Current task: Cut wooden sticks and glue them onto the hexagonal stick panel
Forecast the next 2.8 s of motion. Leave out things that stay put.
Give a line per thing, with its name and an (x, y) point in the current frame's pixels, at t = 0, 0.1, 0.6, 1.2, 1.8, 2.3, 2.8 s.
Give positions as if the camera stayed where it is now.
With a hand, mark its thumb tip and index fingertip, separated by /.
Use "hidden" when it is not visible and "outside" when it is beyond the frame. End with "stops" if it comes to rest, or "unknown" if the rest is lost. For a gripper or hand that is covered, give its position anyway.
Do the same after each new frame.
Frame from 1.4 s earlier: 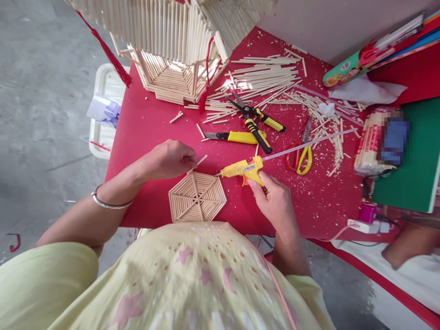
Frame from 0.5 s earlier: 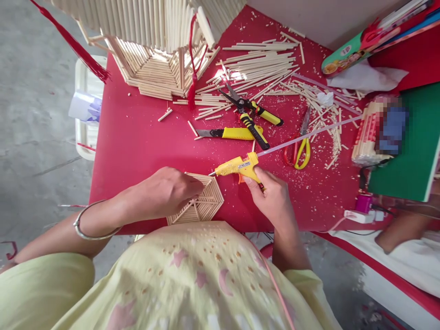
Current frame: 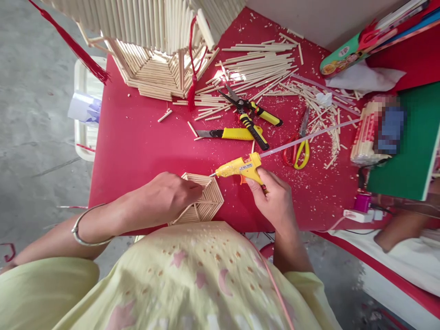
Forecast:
yellow hot glue gun: (241, 167) (241, 169) (231, 183) (217, 184) (226, 170) (244, 173) (237, 177)
right hand: (248, 181)/(250, 169) (247, 183)/(250, 171) (234, 197)/(235, 184) (219, 196)/(219, 186) (229, 181)/(232, 184) (246, 185)/(248, 183) (242, 189)/(247, 186)

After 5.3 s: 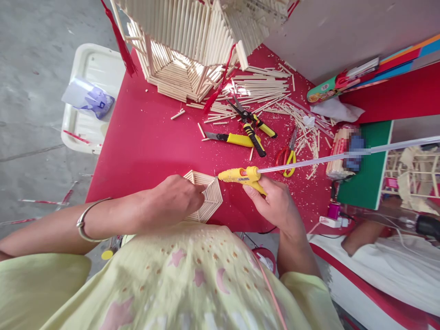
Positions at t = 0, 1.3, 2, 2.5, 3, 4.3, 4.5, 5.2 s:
yellow hot glue gun: (242, 176) (223, 170) (239, 177) (235, 175) (223, 166) (239, 172) (242, 172) (244, 173)
left hand: (191, 198)/(196, 199) (189, 197)/(193, 201) (191, 194)/(195, 200) (196, 193)/(202, 196) (184, 188)/(192, 189) (181, 187)/(188, 190) stops
right hand: (246, 186)/(246, 183) (227, 180)/(226, 176) (241, 186)/(244, 195) (238, 185)/(237, 185) (224, 175)/(229, 176) (243, 183)/(245, 183) (246, 183)/(248, 183) (249, 184)/(250, 183)

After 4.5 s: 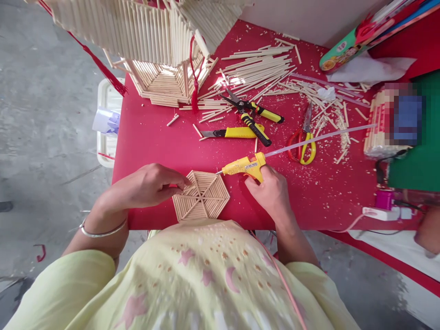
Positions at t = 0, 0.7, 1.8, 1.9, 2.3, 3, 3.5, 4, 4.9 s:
yellow hot glue gun: (247, 166) (249, 167) (265, 172) stops
left hand: (181, 187)/(192, 189) (181, 187)/(189, 189) (203, 164)/(204, 170) (202, 163)/(204, 171) (202, 165)/(203, 173) (199, 166)/(202, 173) (204, 162)/(205, 169) (213, 180)/(217, 174) (204, 171)/(208, 177)
right hand: (253, 177)/(255, 177) (256, 178)/(257, 177) (222, 196)/(220, 187) (223, 196)/(221, 187) (222, 195)/(220, 186) (223, 195)/(220, 185) (223, 195)/(220, 185) (223, 195)/(222, 182) (220, 188)/(217, 185)

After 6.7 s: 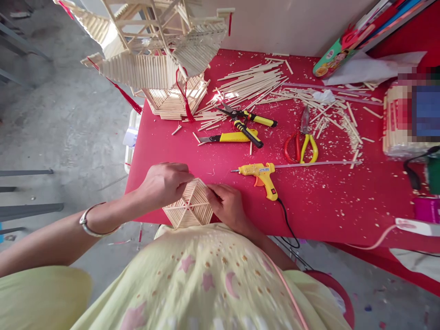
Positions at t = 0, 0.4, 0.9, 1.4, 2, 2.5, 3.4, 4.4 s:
hexagonal stick panel: (188, 205) (188, 207) (189, 207) (191, 203) (186, 202) (182, 200) (183, 200) (200, 202)
left hand: (184, 179)/(191, 185) (183, 181)/(187, 187) (189, 184)/(190, 188) (185, 191)/(187, 187) (184, 187)/(192, 181) (180, 186)/(179, 178) (180, 184)/(181, 178) (166, 187)/(165, 179)
right hand: (207, 191)/(203, 192) (207, 191)/(204, 194) (207, 192)/(204, 196) (215, 192)/(211, 189) (187, 177)/(184, 178) (187, 177)/(186, 179) (192, 173)/(188, 167) (214, 217)/(213, 205)

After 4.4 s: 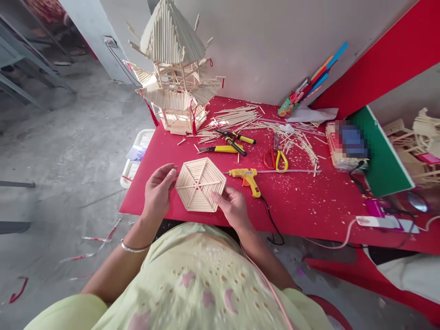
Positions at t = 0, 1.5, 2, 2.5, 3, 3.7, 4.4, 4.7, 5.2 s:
yellow hot glue gun: (245, 176) (245, 176) (243, 176) (216, 181) (215, 182) (211, 184) (209, 181) (210, 185) (221, 180)
hexagonal stick panel: (199, 185) (186, 175) stops
left hand: (175, 171)/(172, 168) (179, 183)/(170, 189) (192, 186)/(192, 185) (186, 181)/(185, 184) (187, 185)/(188, 185) (189, 184)/(187, 187) (183, 184)/(179, 179) (180, 184)/(175, 180) (167, 183)/(164, 187)
right hand: (210, 193)/(209, 189) (250, 190)/(255, 177) (239, 191)/(241, 187) (219, 190)/(222, 185) (217, 191)/(222, 184) (215, 193)/(218, 186) (214, 192)/(216, 185) (211, 194)/(214, 187) (221, 190)/(225, 184)

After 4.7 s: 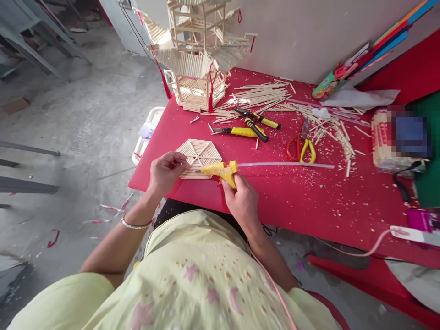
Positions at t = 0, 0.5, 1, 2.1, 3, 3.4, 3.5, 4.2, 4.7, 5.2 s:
yellow hot glue gun: (222, 171) (234, 167) (229, 169) (206, 140) (224, 145) (218, 147) (223, 146) (224, 171) (242, 163) (237, 153)
hexagonal stick panel: (197, 158) (196, 159) (196, 159) (193, 160) (195, 155) (192, 148) (191, 148) (193, 142) (195, 142) (202, 145)
left hand: (190, 166)/(185, 161) (176, 163)/(173, 167) (148, 173)/(147, 176) (179, 169)/(177, 163) (186, 161)/(188, 157) (186, 161)/(187, 154) (186, 161)/(187, 155) (184, 155)/(184, 150) (187, 155)/(185, 151) (197, 162)/(196, 156)
right hand: (223, 180)/(227, 173) (234, 177)/(239, 172) (233, 177)/(237, 171) (211, 151)/(215, 144) (223, 154)/(228, 156) (217, 155)/(222, 155) (220, 154)/(224, 155) (223, 178)/(227, 178) (234, 172)/(237, 176) (221, 159)/(227, 161)

